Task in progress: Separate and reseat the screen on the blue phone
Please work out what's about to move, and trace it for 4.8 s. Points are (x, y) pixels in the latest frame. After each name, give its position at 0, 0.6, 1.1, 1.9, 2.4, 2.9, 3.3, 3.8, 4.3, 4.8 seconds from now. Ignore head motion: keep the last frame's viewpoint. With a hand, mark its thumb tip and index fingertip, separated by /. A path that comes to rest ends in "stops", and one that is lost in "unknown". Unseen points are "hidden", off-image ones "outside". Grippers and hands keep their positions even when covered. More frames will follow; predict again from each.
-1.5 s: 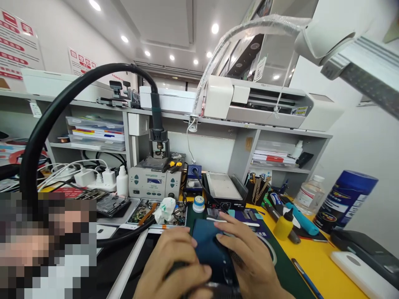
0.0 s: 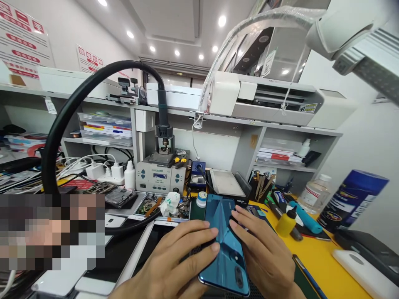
blue smartphone with black screen: (223, 241) (220, 242) (204, 256) (194, 248) (202, 235) (202, 232) (203, 234) (202, 235) (201, 233) (202, 229)
left hand: (204, 272)/(217, 252) (195, 257)/(223, 257) (204, 234)/(205, 242) (191, 212)/(194, 214) (208, 241)/(212, 244) (210, 241)/(211, 246) (211, 240)/(211, 246) (209, 242)/(207, 249) (212, 241)/(210, 246) (209, 235)/(210, 237)
right hand: (242, 235)/(230, 225) (234, 236)/(222, 229) (208, 262)/(212, 272) (205, 284)/(193, 272) (213, 266)/(199, 249) (205, 271)/(198, 244) (207, 280)/(199, 247) (204, 282)/(199, 251) (203, 274)/(197, 253) (229, 245)/(220, 245)

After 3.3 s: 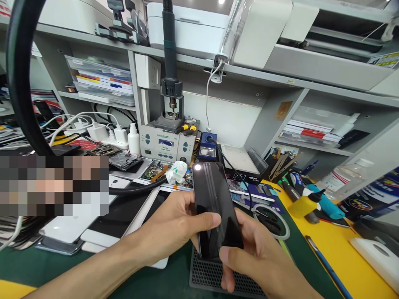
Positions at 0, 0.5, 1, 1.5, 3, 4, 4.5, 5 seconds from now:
blue smartphone with black screen: (215, 208) (214, 209) (213, 207) (215, 203) (205, 187) (198, 184) (198, 184) (195, 182)
left hand: (227, 217)/(224, 222) (224, 218)/(220, 224) (228, 217)/(223, 221) (225, 211)/(224, 212) (221, 196)/(216, 208) (218, 193)/(212, 209) (217, 193)/(217, 205) (215, 192)/(207, 206)
right hand: (218, 258)/(209, 221) (215, 259)/(208, 224) (216, 253)/(208, 227) (246, 224)/(234, 222) (222, 218)/(222, 230) (218, 218)/(223, 231) (226, 212)/(226, 231) (223, 212)/(221, 225)

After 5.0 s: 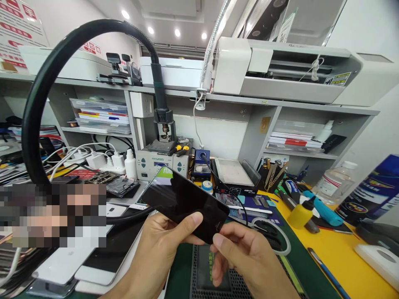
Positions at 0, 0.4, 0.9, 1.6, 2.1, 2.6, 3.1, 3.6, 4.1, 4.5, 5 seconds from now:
blue smartphone with black screen: (186, 204) (186, 206) (187, 206) (186, 206) (188, 207) (187, 208) (188, 209) (189, 210) (192, 213) (197, 221) (198, 222)
left hand: (203, 213)/(198, 228) (206, 214)/(205, 224) (205, 214)/(203, 227) (204, 215)/(199, 234) (205, 215)/(202, 230) (204, 215)/(205, 227) (204, 215)/(203, 230) (199, 208)/(200, 218) (195, 207)/(192, 225) (202, 217)/(196, 235) (204, 219)/(198, 237)
right hand: (212, 232)/(214, 246) (214, 227)/(220, 242) (215, 228)/(222, 243) (214, 228)/(221, 243) (213, 229)/(222, 246) (213, 228)/(222, 247) (214, 231)/(220, 251) (217, 235)/(214, 247) (201, 258)/(206, 246) (191, 274)/(199, 269) (192, 274)/(199, 270)

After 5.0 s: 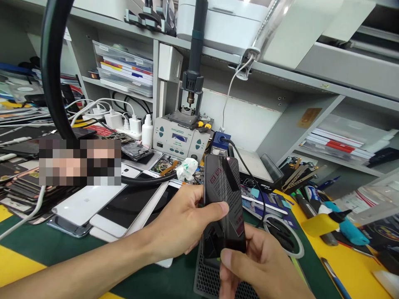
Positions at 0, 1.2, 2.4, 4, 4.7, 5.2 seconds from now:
blue smartphone with black screen: (223, 205) (223, 207) (225, 207) (224, 206) (223, 198) (221, 195)
left hand: (233, 203)/(223, 221) (233, 204)/(218, 223) (236, 205)/(223, 223) (232, 209)/(225, 225) (232, 198)/(219, 219) (228, 191)/(214, 216)
right hand: (213, 257)/(217, 252) (215, 258)/(219, 254) (218, 254)/(220, 259) (216, 262)/(223, 258) (220, 271)/(213, 244) unknown

